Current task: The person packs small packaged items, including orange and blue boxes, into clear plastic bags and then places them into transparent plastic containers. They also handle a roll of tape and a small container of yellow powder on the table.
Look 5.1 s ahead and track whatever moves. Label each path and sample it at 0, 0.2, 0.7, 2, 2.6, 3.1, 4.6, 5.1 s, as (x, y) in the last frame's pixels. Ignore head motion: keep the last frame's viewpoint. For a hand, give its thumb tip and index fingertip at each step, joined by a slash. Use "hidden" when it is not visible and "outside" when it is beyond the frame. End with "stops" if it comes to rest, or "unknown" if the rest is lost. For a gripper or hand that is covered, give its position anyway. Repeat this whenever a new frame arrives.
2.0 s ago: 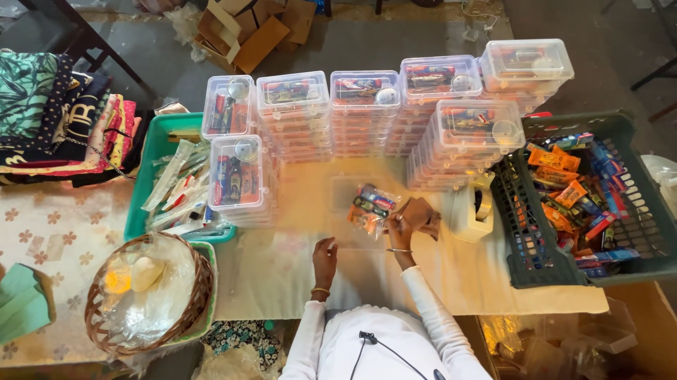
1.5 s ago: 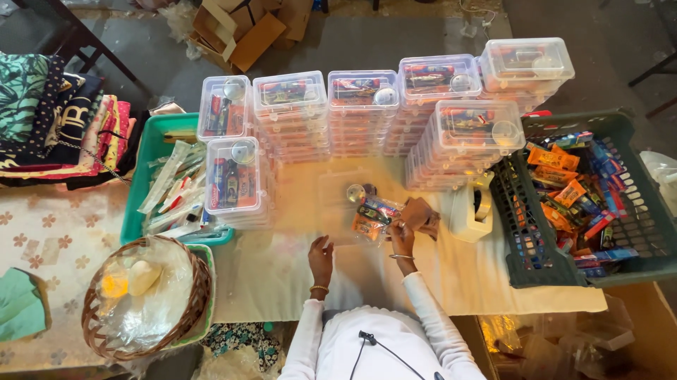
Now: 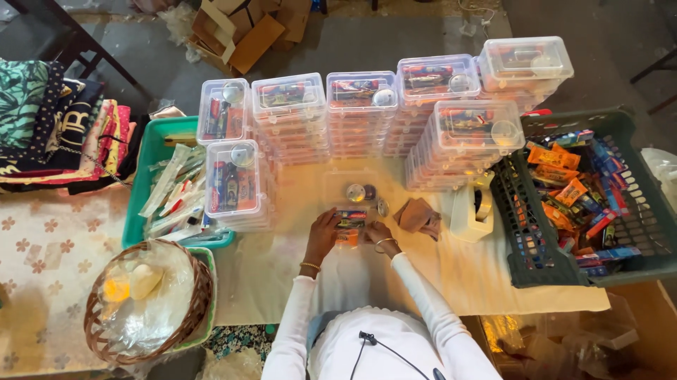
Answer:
clear plastic lid: (350, 190) (350, 190) (350, 190) (350, 190) (350, 190) (350, 190) (346, 195) (348, 224)
small round clear cup: (382, 208) (382, 208) (382, 208) (382, 208) (390, 216) (366, 228) (371, 241) (366, 236)
left hand: (336, 230)/(339, 215) (335, 233)/(341, 220) (336, 236)/(336, 218) (329, 238)/(331, 216) (331, 238)/(332, 225) (331, 242)/(332, 226) (359, 257)/(371, 245) (339, 238)/(338, 234)
right hand: (364, 226)/(365, 228) (365, 232)/(368, 223) (357, 238)/(354, 218) (362, 232)/(359, 227) (389, 216)/(388, 210) (369, 229)/(374, 223) (379, 201)/(377, 196) (374, 221)/(374, 216)

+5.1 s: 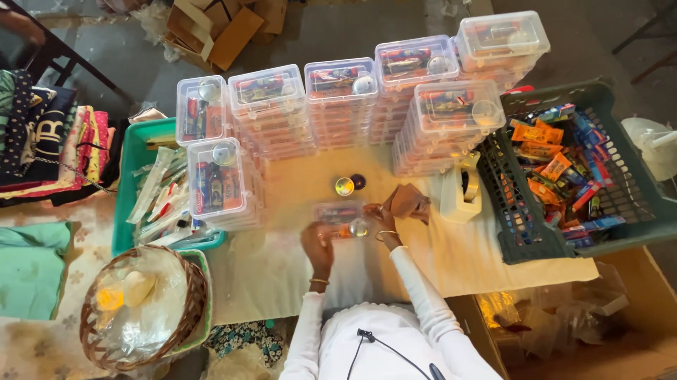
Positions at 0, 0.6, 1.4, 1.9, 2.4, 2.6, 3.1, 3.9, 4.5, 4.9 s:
clear bag of small packaged items: (337, 221) (332, 217) (306, 109) (334, 62) stops
clear plastic container: (341, 223) (337, 219) (311, 112) (336, 69) stops
clear plastic lid: (340, 216) (337, 215) (310, 105) (336, 60) stops
small round clear cup: (359, 227) (356, 222) (342, 116) (362, 68) stops
orange packet: hidden hidden hidden hidden hidden hidden hidden (541, 158) (549, 156) (555, 154)
left hand: (332, 231)/(330, 226) (316, 230)/(310, 224) (282, 140)/(269, 129) (305, 73)/(293, 77) (310, 79)/(296, 83) (319, 104)/(304, 96) (353, 231)/(340, 212) (348, 235)/(336, 221) stops
right hand: (367, 211)/(367, 206) (362, 224)/(367, 217) (378, 217)/(374, 218) (380, 219)/(376, 220) (379, 221)/(376, 222) (381, 223)/(379, 224) (509, 179)/(512, 169) (510, 185)/(521, 178) (513, 154)/(533, 145) (506, 166)/(501, 156)

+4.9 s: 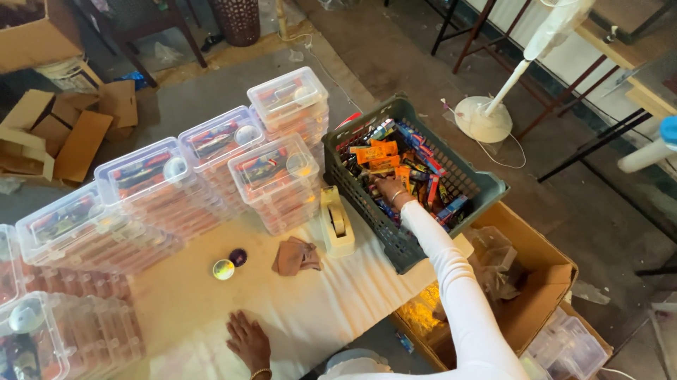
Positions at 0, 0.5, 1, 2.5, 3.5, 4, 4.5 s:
brown cloth: (296, 256) (296, 256) (296, 256) (302, 272) (250, 297) (251, 295) (262, 282)
slim blue and red box: hidden (396, 171) (293, 290) (232, 322) (252, 319) (248, 324) (255, 305)
orange packet: (397, 177) (394, 179) (305, 292) (233, 298) stops
black and yellow packet: hidden (391, 168) (309, 311) (252, 292) stops
left hand: (254, 318)/(237, 308) (254, 320)/(237, 309) (256, 317)/(250, 310) (235, 327)/(233, 320) (266, 321)/(255, 301) (256, 326)/(242, 312) (244, 317)/(248, 307)
right hand: (379, 189)/(372, 182) (388, 174)/(389, 160) (305, 284)/(306, 277) (312, 281)/(314, 276) (247, 289)/(253, 274) (250, 283)/(248, 289) (267, 267)/(262, 270)

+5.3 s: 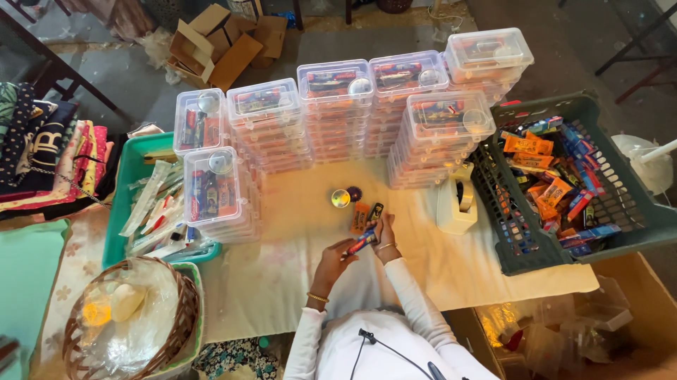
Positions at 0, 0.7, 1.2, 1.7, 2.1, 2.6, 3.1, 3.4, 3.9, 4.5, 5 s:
brown cloth: (382, 225) (357, 221) (360, 224) (365, 225) (363, 227) (366, 227) (361, 228) (366, 228) (363, 230) (381, 224) (379, 226)
slim blue and red box: (360, 244) (345, 236) (346, 239) (352, 241) (351, 240) (349, 241) (354, 230) (353, 239) stops
left hand: (357, 253)/(354, 239) (352, 246)/(345, 233) (354, 246)/(347, 234) (354, 247)/(342, 230) (346, 240)/(349, 241) (352, 244)/(351, 240) (346, 246)/(351, 252) (345, 245)/(349, 248) (350, 249)/(353, 257) (342, 246)/(345, 262) (350, 251)/(344, 253)
right hand: (382, 211)/(379, 217) (352, 217)/(350, 221) (354, 219)/(351, 221) (359, 220)/(355, 222) (357, 220)/(354, 221) (360, 219)/(358, 222) (349, 226)/(348, 223) (362, 216)/(361, 216) (358, 222)/(355, 224) (372, 212)/(372, 213) (370, 215)/(370, 214)

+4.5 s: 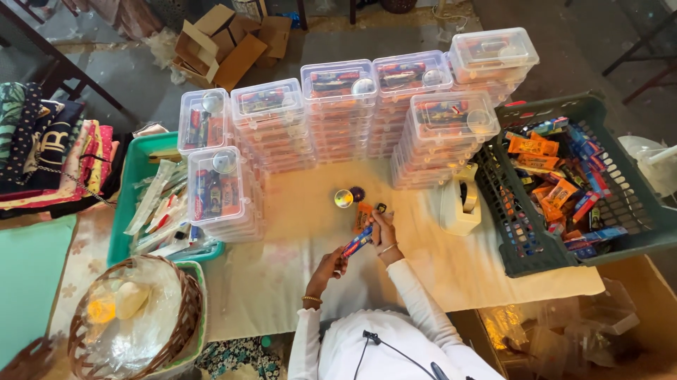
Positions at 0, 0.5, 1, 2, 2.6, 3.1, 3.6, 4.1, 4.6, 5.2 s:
brown cloth: (382, 224) (380, 226) (358, 236) (355, 240) (375, 221) (376, 223) (364, 230) (361, 243) (368, 233) (367, 230)
slim blue and red box: (358, 242) (357, 241) (351, 225) (347, 237) (357, 242) (354, 233) (354, 238) (358, 231) (363, 229) (361, 240)
left hand: (343, 246)/(346, 262) (351, 251)/(345, 253) (347, 242)/(342, 236) (345, 238)/(343, 233) (341, 244)/(346, 247) (338, 238)/(343, 244) (347, 247)/(349, 249) (349, 245)/(354, 250) (358, 256)/(354, 244) (352, 252)/(357, 254)
right hand: (373, 212)/(372, 213) (370, 215)/(370, 214) (346, 237)/(351, 232) (344, 242)/(344, 231) (361, 218)/(366, 215) (366, 216)/(364, 215) (355, 223)/(354, 222) (348, 233)/(344, 237) (358, 228)/(358, 230) (356, 228)/(358, 228)

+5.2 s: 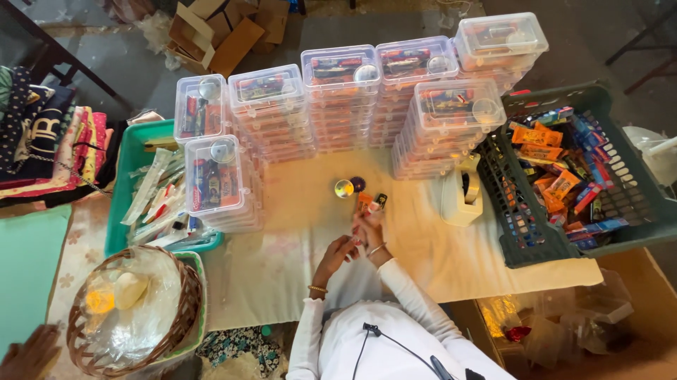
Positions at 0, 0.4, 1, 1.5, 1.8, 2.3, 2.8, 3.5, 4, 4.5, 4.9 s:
brown cloth: (367, 217) (363, 218) (364, 224) (376, 215) (383, 201) (367, 215) (364, 215) (376, 208) (366, 215) (373, 208) (352, 236)
slim blue and red box: (361, 227) (361, 216) (350, 232) (358, 232) (332, 223) (362, 226) (358, 230) (360, 230) (357, 227) (361, 231) (339, 223)
left hand: (352, 239)/(356, 241) (349, 234)/(353, 242) (351, 237)/(350, 237) (360, 242)/(351, 232) (340, 236)/(331, 230) (357, 244)/(354, 224) (355, 237)/(361, 241) (351, 242)/(357, 251) (351, 241)/(358, 247) (353, 243)/(359, 252) (324, 229)/(322, 222)
right hand: (356, 215)/(358, 216) (353, 218)/(353, 216) (352, 217)/(353, 215) (358, 216)/(359, 214) (365, 213)/(370, 214) (371, 206)/(365, 202) (372, 208)/(362, 210) (367, 205)/(362, 210) (354, 211)/(355, 209) (366, 205)/(361, 209) (340, 233)/(343, 242)

